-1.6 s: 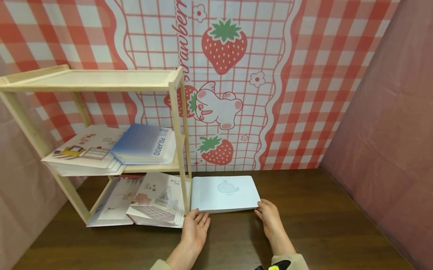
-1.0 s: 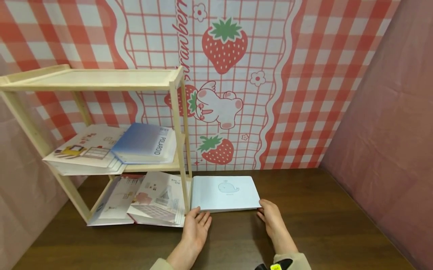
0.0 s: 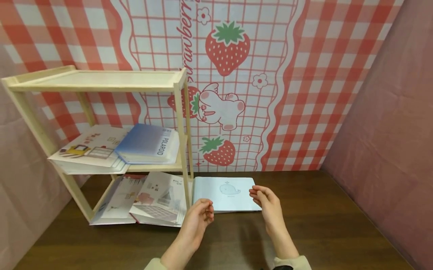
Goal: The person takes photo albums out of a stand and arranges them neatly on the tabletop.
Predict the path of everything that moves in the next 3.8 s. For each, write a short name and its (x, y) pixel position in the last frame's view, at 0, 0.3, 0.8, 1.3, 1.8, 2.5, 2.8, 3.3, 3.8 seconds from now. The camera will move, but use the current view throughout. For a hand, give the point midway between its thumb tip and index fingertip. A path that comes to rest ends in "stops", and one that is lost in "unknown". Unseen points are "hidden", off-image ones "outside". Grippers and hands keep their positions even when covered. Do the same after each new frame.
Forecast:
left hand: (215, 203) (221, 203) (214, 201) (200, 193) (187, 187) (168, 178) (157, 173) (146, 168) (142, 167)
right hand: (260, 188) (256, 188) (250, 190) (245, 189) (239, 190) (226, 196) (221, 199) (209, 199) (193, 191)

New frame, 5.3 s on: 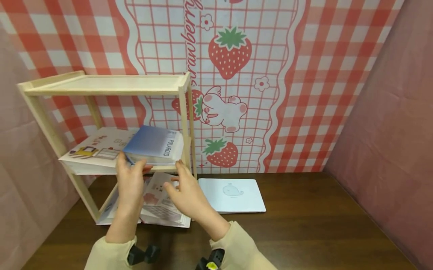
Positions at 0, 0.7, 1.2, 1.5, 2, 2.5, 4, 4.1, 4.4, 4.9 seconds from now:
blue gradient Polaroid photo album: (154, 146) (153, 148) (150, 154) (149, 157) (151, 161) (151, 162) (152, 173) (152, 173) (154, 178) (158, 185)
left hand: (138, 152) (134, 158) (130, 164) (126, 168) (121, 173) (120, 176) (133, 177) (134, 177) (137, 177) (141, 178)
right hand: (175, 170) (177, 174) (177, 179) (180, 178) (181, 174) (179, 177) (185, 184) (186, 185) (188, 186) (192, 189)

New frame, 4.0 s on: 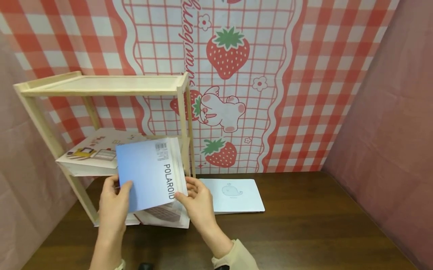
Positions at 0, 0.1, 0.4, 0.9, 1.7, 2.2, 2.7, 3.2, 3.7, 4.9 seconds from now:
blue gradient Polaroid photo album: (150, 173) (150, 174) (153, 178) (156, 185) (158, 196) (163, 203) (178, 199) (193, 191) (204, 186) (221, 187)
left hand: (132, 178) (132, 178) (136, 177) (139, 179) (141, 188) (147, 190) (164, 186) (179, 183) (189, 185) (207, 193)
right hand: (184, 185) (185, 185) (187, 187) (191, 190) (193, 200) (196, 205) (206, 202) (217, 196) (227, 192) (242, 186)

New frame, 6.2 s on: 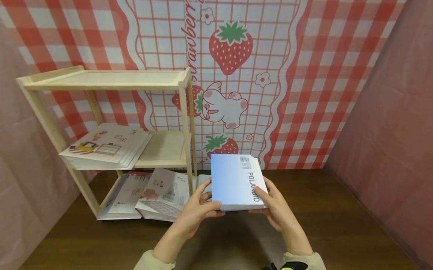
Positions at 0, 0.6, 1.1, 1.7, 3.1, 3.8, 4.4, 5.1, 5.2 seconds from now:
blue gradient Polaroid photo album: (237, 181) (247, 182) (255, 182) (261, 183) (273, 187) (275, 190) stops
left hand: (221, 189) (232, 187) (242, 189) (249, 188) (261, 191) (264, 194) (267, 195) stops
right hand: (259, 181) (272, 184) (278, 184) (285, 186) (298, 191) (303, 194) (305, 199) stops

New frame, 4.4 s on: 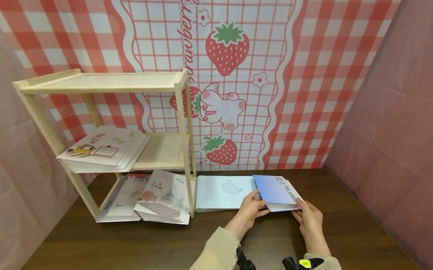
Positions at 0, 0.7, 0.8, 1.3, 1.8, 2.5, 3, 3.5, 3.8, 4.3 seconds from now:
left hand: (265, 196) (268, 197) (268, 197) (267, 196) (268, 196) (269, 197) (267, 195) (267, 196) (265, 196) (255, 195)
right hand: (304, 199) (303, 201) (302, 201) (302, 204) (299, 202) (296, 200) (298, 198) (294, 190) (284, 186) (270, 184)

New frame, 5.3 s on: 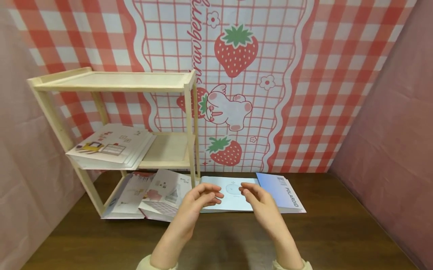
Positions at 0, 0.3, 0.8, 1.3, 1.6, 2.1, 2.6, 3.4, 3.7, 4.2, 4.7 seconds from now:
left hand: (222, 191) (210, 187) (179, 177) (141, 173) (130, 170) (113, 168) (97, 166) (94, 162) (94, 163) (96, 165) (93, 169)
right hand: (245, 187) (236, 188) (220, 187) (199, 187) (190, 182) (177, 180) (173, 174) (154, 169) (149, 166) (149, 169) (151, 170)

